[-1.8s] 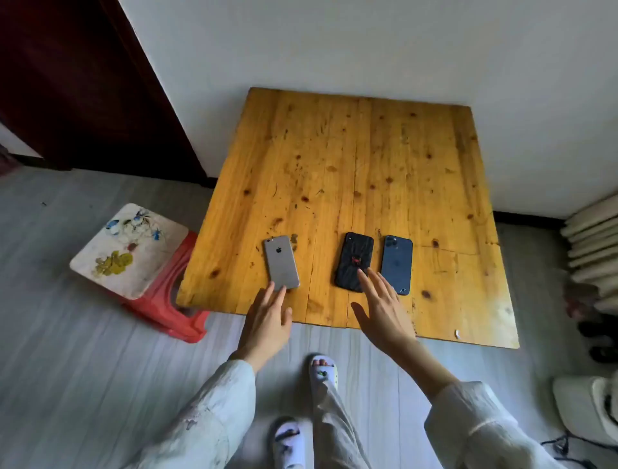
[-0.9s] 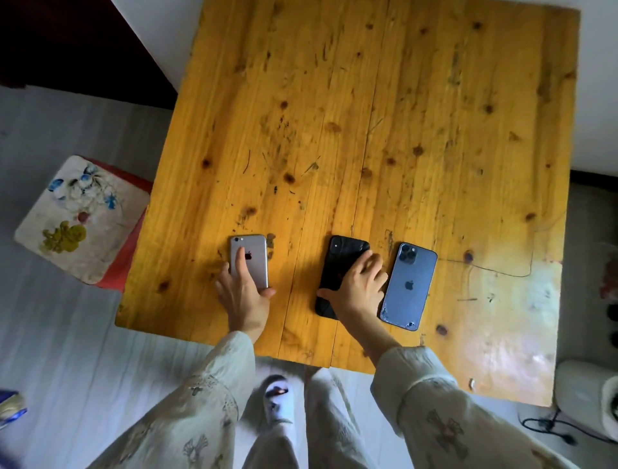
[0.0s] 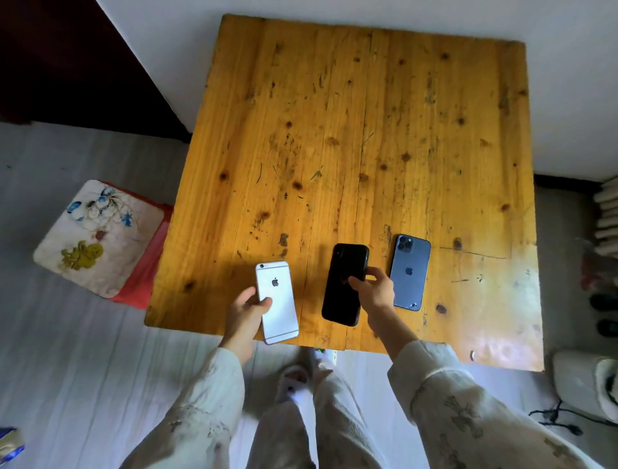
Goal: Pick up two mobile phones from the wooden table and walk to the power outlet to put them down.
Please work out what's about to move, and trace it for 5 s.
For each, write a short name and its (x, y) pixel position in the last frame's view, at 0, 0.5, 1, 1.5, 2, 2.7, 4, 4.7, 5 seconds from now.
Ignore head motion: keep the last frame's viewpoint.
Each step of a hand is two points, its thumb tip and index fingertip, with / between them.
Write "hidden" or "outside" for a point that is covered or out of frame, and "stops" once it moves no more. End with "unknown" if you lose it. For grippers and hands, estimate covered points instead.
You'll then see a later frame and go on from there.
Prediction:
silver iPhone: (277, 302) (402, 396) outside hidden hidden hidden hidden hidden hidden
black phone with spider case: (345, 283) (494, 459) outside hidden hidden hidden hidden hidden hidden
left hand: (271, 300)/(257, 287) (400, 395)/(406, 382) outside unknown
right hand: (351, 279)/(359, 270) outside/(524, 459) outside unknown

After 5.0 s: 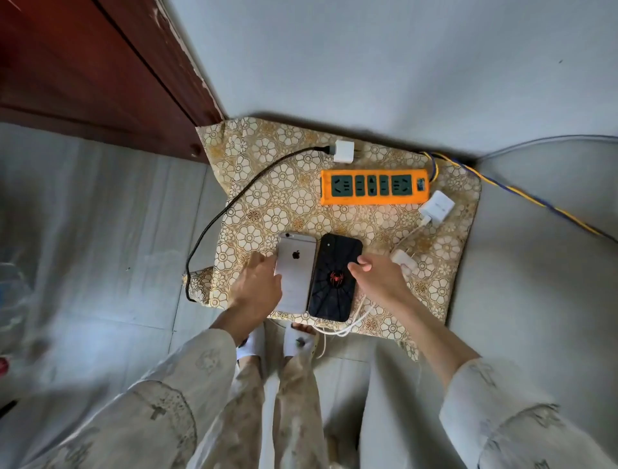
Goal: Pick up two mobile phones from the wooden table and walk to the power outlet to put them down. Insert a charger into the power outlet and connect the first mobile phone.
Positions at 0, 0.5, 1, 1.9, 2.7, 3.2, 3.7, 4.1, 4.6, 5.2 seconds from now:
small white charger: (344, 151) (339, 149) (347, 162) (353, 181) (350, 183) stops
black multi-head charging cable: (228, 207) (231, 209) (241, 204) (262, 224) (263, 234) (260, 233) (241, 237) (241, 237) (206, 268) (214, 346)
left hand: (278, 272)/(276, 251) (293, 292)/(272, 219) (291, 293)/(270, 219) (290, 294)/(272, 219) (291, 294)/(268, 218) (292, 294)/(271, 219) (259, 268)/(259, 246) (183, 298)/(184, 268) (162, 332)/(169, 342) outside
right hand: (351, 260)/(357, 253) (334, 157)/(335, 128) (338, 165)/(342, 144) (356, 193)/(345, 163) (349, 198)/(345, 172) (346, 194)/(344, 169) (338, 219)/(355, 200) (230, 223)/(237, 227) (246, 280)/(224, 282) outside

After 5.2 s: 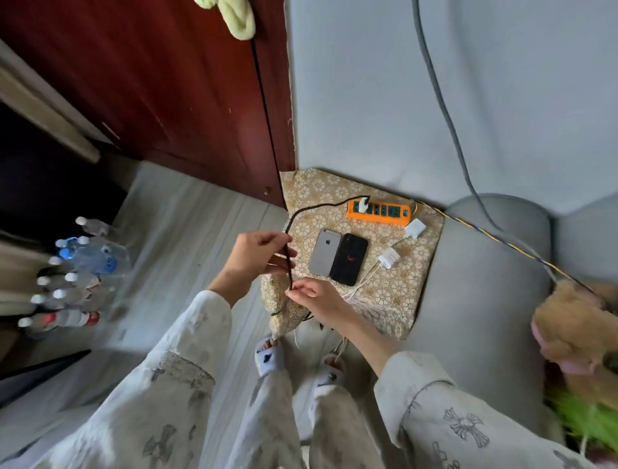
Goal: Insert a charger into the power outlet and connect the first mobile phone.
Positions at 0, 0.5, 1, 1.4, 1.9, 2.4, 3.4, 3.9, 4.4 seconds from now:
black multi-head charging cable: (288, 253) (278, 261) (263, 215) (281, 172) (218, 139) (212, 89) (276, 144) (269, 144) (291, 168)
left hand: (286, 236)/(293, 240) (270, 314)/(283, 298) (207, 170)/(220, 182) (179, 149)/(207, 150) (177, 166)/(191, 180) outside (207, 110)/(203, 112) (90, 83)/(96, 81) (245, 184)/(252, 199)
right hand: (288, 291)/(286, 291) (290, 225)/(284, 230) (250, 274)/(243, 262) (252, 193)/(231, 198) (285, 4)/(245, 3) (244, 214)/(228, 219) (293, 119)/(261, 149) (298, 201)/(288, 205) (288, 170)/(283, 191)

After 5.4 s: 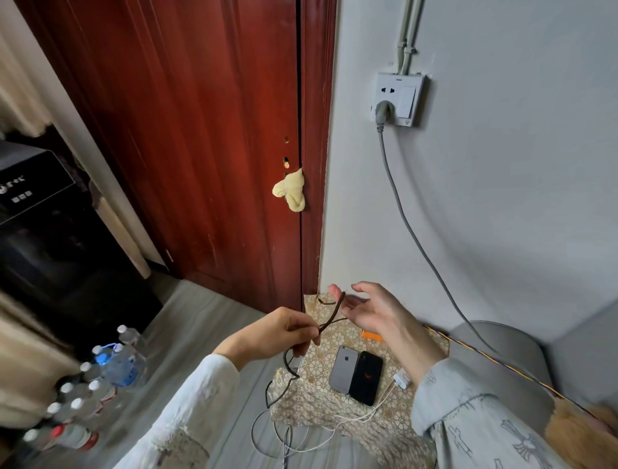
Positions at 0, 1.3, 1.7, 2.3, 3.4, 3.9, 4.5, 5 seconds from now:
silver iPhone: (343, 369) (343, 369) (343, 369) (343, 369) (337, 366) (313, 365) (319, 368) (322, 361)
black multi-head charging cable: (326, 324) (306, 337) (307, 365) (276, 417) (251, 419) (259, 414) stops
left hand: (318, 330)/(319, 342) (315, 283)/(322, 287) (315, 302)/(321, 312) (285, 359)/(291, 350) (283, 389)/(289, 387) (291, 378)/(296, 374) (296, 381)/(302, 380) (297, 381)/(300, 383)
right hand: (347, 289)/(344, 285) (333, 284)/(326, 282) (323, 283)/(320, 292) (336, 347)/(330, 357) (323, 368)/(348, 360) (309, 352)/(310, 363) (314, 356)/(317, 365) (312, 356)/(317, 359)

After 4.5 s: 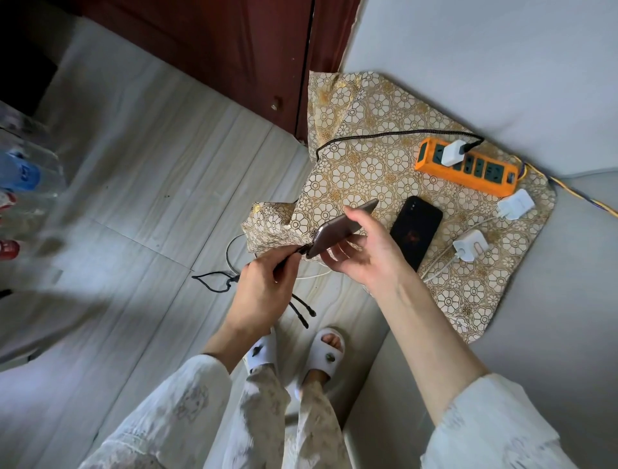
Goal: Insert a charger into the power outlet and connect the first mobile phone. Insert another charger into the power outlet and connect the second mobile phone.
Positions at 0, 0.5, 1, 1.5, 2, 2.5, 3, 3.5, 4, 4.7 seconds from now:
silver iPhone: (341, 229) (348, 217) (358, 204) (339, 196) stops
black multi-head charging cable: (230, 278) (226, 275) (237, 276) (303, 276) stops
white charger with red marking: (470, 246) (470, 246) (470, 246) (470, 246) (470, 240) (494, 229) (496, 162) (487, 158) stops
white charging cable: (435, 274) (435, 274) (435, 274) (435, 274) (428, 280) (467, 283) (509, 245) (512, 233) (513, 233) (507, 238)
left hand: (294, 254)/(306, 253) (296, 253)/(301, 254) (316, 248)/(310, 229) (276, 253)/(297, 211) (369, 258)/(379, 221) (412, 255)/(418, 211) stops
right hand: (336, 208)/(336, 221) (331, 208)/(337, 210) (334, 201)/(350, 202) (317, 187)/(369, 189) (467, 231)/(485, 237) (479, 227)/(485, 228) (496, 170)/(493, 146) (490, 163)/(483, 136) (478, 167)/(483, 146) (476, 168)/(478, 148)

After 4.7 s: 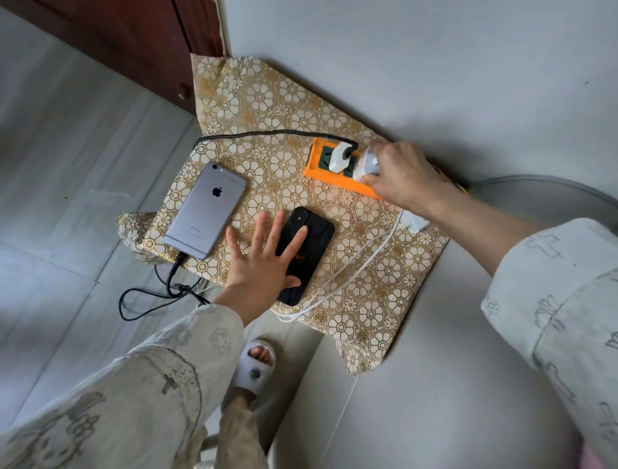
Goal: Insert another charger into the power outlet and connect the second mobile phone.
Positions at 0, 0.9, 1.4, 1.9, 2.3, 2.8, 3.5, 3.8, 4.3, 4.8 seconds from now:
white charger with red marking: (366, 165) (381, 180) stops
white charging cable: (355, 274) (326, 293) (285, 347) hidden hidden hidden hidden hidden hidden hidden
left hand: (300, 277)/(301, 225) (240, 331)/(252, 295) (269, 367)/(280, 379) unknown
right hand: (364, 176)/(369, 153) (299, 304)/(291, 310) (401, 302)/(360, 294) unknown

